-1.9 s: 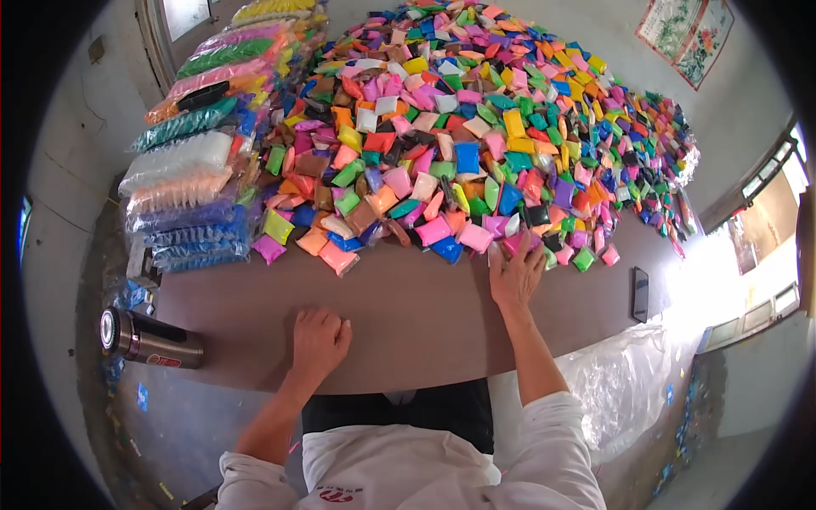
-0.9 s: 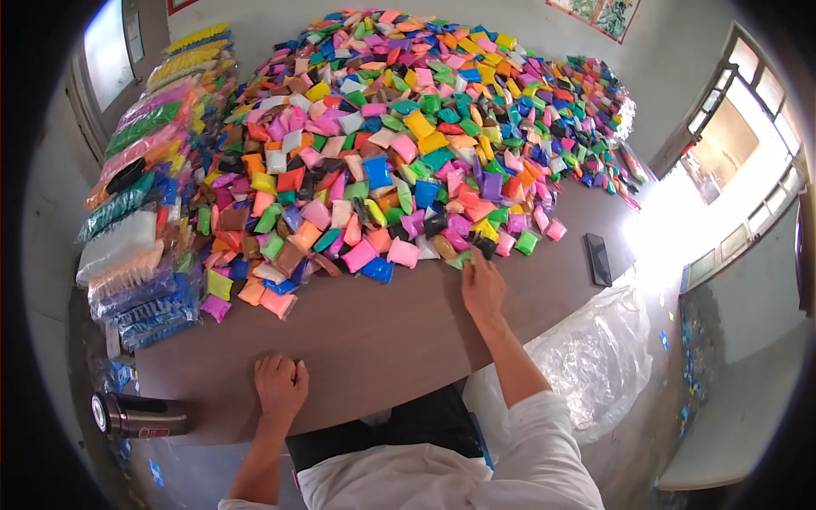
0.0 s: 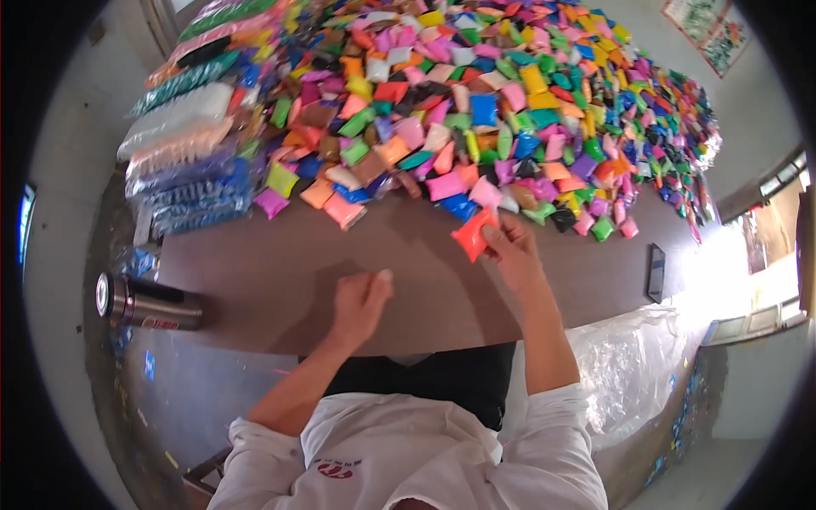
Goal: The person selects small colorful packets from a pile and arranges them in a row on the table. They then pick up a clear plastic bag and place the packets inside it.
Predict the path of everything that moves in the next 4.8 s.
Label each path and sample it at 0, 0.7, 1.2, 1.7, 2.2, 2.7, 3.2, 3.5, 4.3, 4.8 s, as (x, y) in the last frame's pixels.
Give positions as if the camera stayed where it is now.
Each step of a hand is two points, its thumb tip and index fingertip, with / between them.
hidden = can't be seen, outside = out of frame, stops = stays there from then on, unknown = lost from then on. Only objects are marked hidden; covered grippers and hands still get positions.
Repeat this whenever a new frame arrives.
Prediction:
red clay packet: (474, 235) (403, 276) (400, 268) (317, 259) (306, 262) (280, 269) stops
red clay packet: hidden hidden hidden hidden hidden hidden hidden hidden (446, 99) (426, 151)
orange clay packet: hidden hidden hidden hidden hidden hidden (297, 132) (302, 131) (396, 149) (396, 149)
left hand: (387, 274)/(383, 292) (387, 285)/(388, 290) (388, 280)/(384, 292) (404, 309)/(401, 301) (400, 310)/(403, 292) (395, 304)/(398, 287) (400, 307)/(390, 311) (397, 304)/(384, 314) (403, 303)/(391, 309) (403, 303)/(390, 310)
right hand: (486, 226)/(479, 231) (394, 277)/(393, 271) (402, 262)/(400, 255) (314, 256)/(321, 243) (311, 268)/(318, 251) (282, 269)/(290, 261) (302, 137)/(317, 114) (320, 120)/(329, 122) (452, 98)/(448, 96) (425, 150)/(421, 141)

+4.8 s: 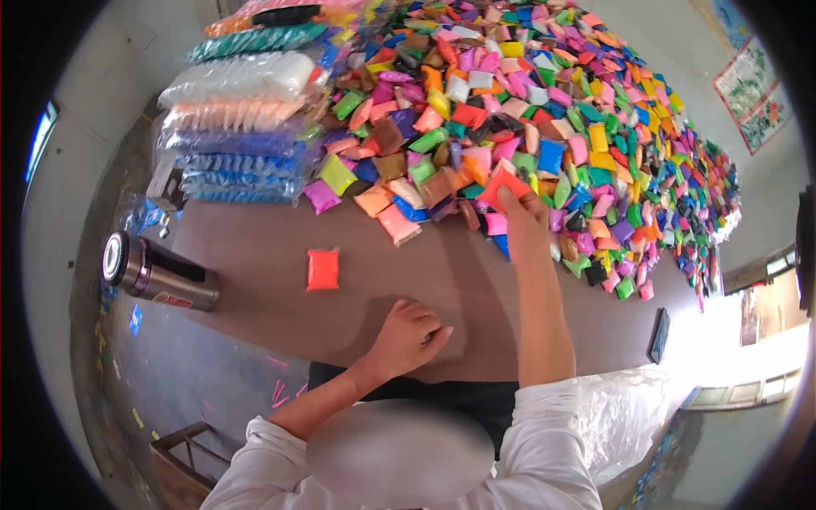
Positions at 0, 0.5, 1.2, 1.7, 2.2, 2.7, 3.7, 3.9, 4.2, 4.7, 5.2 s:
red clay packet: (502, 189) (366, 266) (349, 272) stops
red clay packet: (469, 116) (469, 116) (469, 116) (467, 113) (456, 279) (446, 305) (432, 308) (430, 305) (434, 291) (387, 280) (394, 281)
left hand: (447, 331)/(432, 335) (444, 331)/(442, 326) (448, 335)/(448, 323) (441, 322)/(430, 333) (433, 309)/(432, 309) (452, 324)/(444, 316) (430, 309)/(430, 314) (443, 324)/(435, 314) (440, 317)/(432, 314) (438, 336)/(439, 330) (442, 334)/(431, 337)
right hand: (504, 188)/(499, 178) (381, 275)/(361, 261) (352, 278)/(356, 267) (473, 123)/(490, 109) (469, 283)/(474, 271) (440, 304)/(434, 290) (432, 301)/(426, 286) (435, 299)/(429, 285) (440, 283)/(435, 277) (392, 274)/(405, 257) (486, 244)/(488, 243)

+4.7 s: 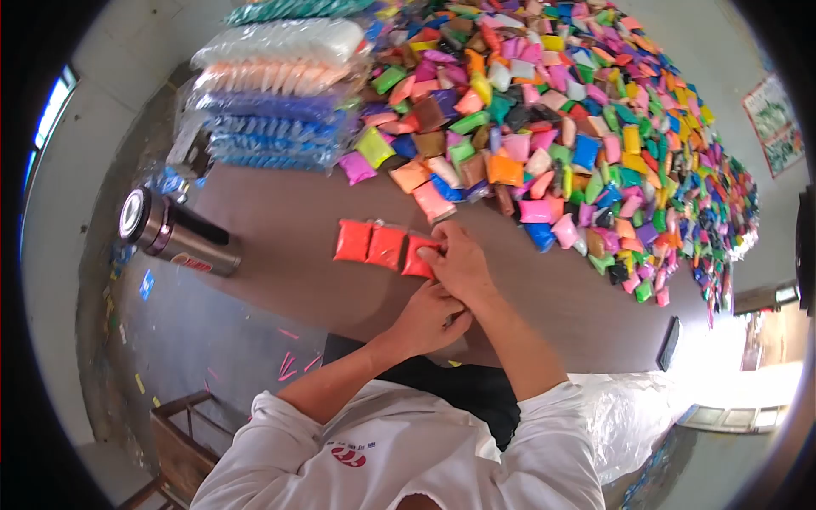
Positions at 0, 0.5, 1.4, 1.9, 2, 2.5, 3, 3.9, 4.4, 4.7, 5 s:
red clay packet: hidden hidden (559, 148) (483, 305) (480, 303) (477, 306) (460, 264) (442, 264) stops
red clay packet: hidden hidden hidden hidden hidden hidden hidden hidden hidden (672, 237) (665, 257)
left hand: (466, 317)/(467, 312) (469, 317)/(458, 318) (472, 313)/(465, 312) (481, 320)/(472, 311) (478, 312)/(472, 306) (474, 320)/(464, 311) (474, 338)/(454, 337) (473, 333)/(459, 333) (474, 329)/(460, 333) stops
right hand: (424, 251)/(438, 235) (520, 230)/(521, 230) (568, 148)/(570, 157) (494, 300)/(491, 294) (493, 298)/(485, 290) (480, 307)/(472, 298) (462, 257)/(469, 250) (488, 245)/(496, 237) (662, 240)/(664, 246) (662, 235)/(663, 238) (669, 260)/(667, 256)

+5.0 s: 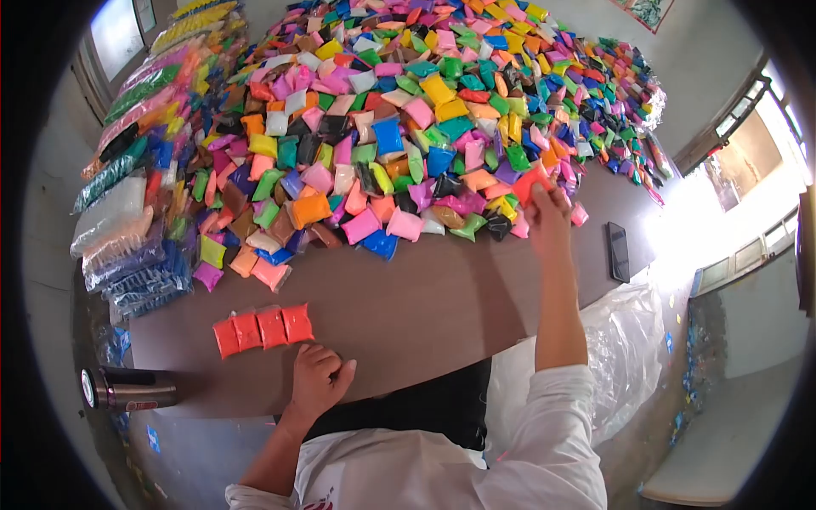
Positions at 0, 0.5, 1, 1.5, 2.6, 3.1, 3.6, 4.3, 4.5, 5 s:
red clay packet: (529, 185) (346, 347) (333, 312) (325, 321) stops
red clay packet: (473, 96) (473, 96) (473, 96) (473, 96) (469, 96) (429, 193) (339, 347) (353, 347) (351, 360) (377, 310)
left hand: (350, 364)/(334, 374) (337, 360)/(335, 362) (346, 370)/(336, 377) (350, 368)/(339, 376) (354, 362)/(344, 372) (351, 361)/(342, 369) (330, 358)/(337, 357) (353, 373)/(348, 363) (353, 377)/(349, 365) (359, 364)/(348, 370)
right hand: (538, 184)/(535, 180) (346, 348)/(346, 348) (332, 312)/(338, 299) (331, 312)/(335, 287) (467, 99)/(478, 93) (437, 197)/(429, 190) (346, 351)/(340, 322) (348, 360)/(350, 356) (352, 367)/(347, 364) (381, 308)/(382, 305)

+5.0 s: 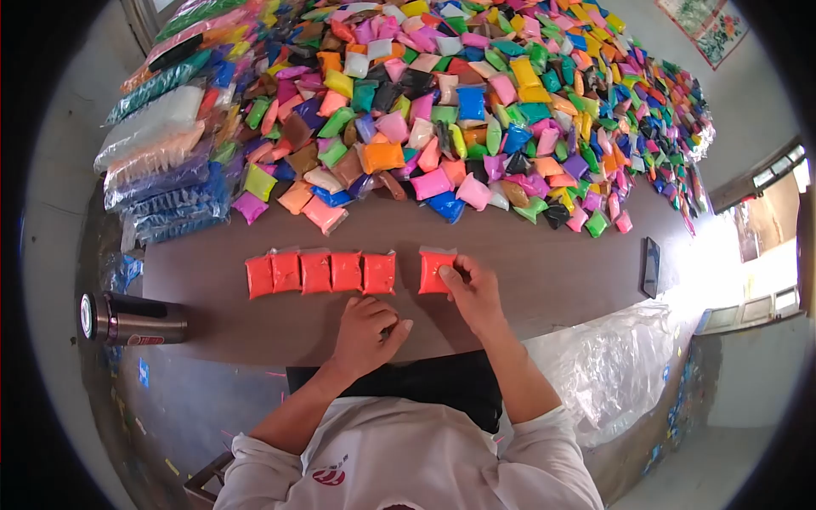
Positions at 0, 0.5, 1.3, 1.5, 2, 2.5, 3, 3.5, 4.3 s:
red clay packet: (436, 272) (412, 273) stops
red clay packet: hidden hidden hidden hidden (454, 197) (389, 308) (412, 313) (451, 274) (449, 274)
right hand: (441, 270)/(441, 268) (429, 259)/(440, 242) (462, 154)/(457, 132) (455, 147)/(451, 130) (473, 190)/(465, 197) (408, 323)/(401, 317) (415, 314)/(416, 307) (454, 272)/(466, 261) (426, 191)/(429, 189)

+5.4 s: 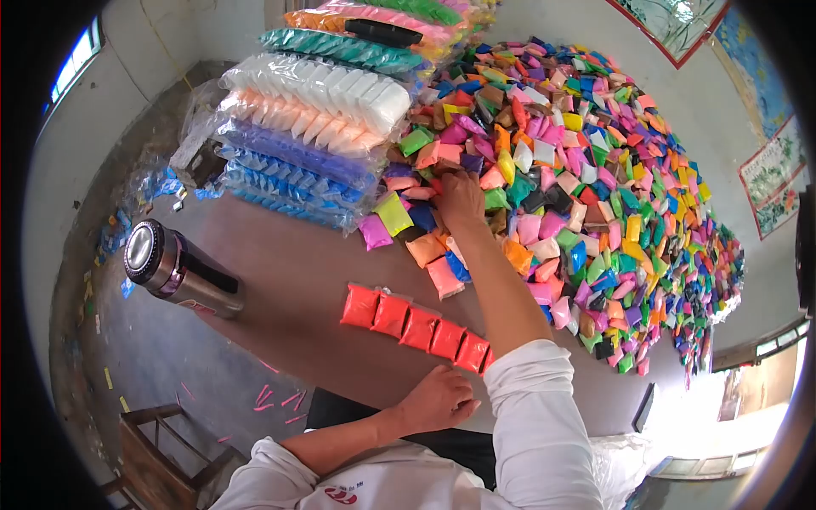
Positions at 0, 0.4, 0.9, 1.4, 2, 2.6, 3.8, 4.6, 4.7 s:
red clay packet: (432, 182) (499, 265) (481, 391) (542, 382) stops
red clay packet: hidden hidden hidden hidden hidden hidden (494, 170) (491, 389) (490, 385)
left hand: (475, 404)/(462, 404) (475, 391)/(465, 395) (487, 408)/(487, 390) (485, 415)/(466, 413) (479, 411)/(466, 410) (479, 405)/(467, 405) (477, 402)/(465, 403) (491, 397)/(479, 403) (489, 390)/(477, 401)
right hand: (438, 190)/(443, 176) (504, 265)/(496, 259) (490, 398)/(483, 392) (547, 385)/(548, 385) (554, 303)/(552, 304) (496, 126)/(501, 123) (506, 166)/(503, 169) (498, 380)/(488, 370) (501, 377)/(487, 366)

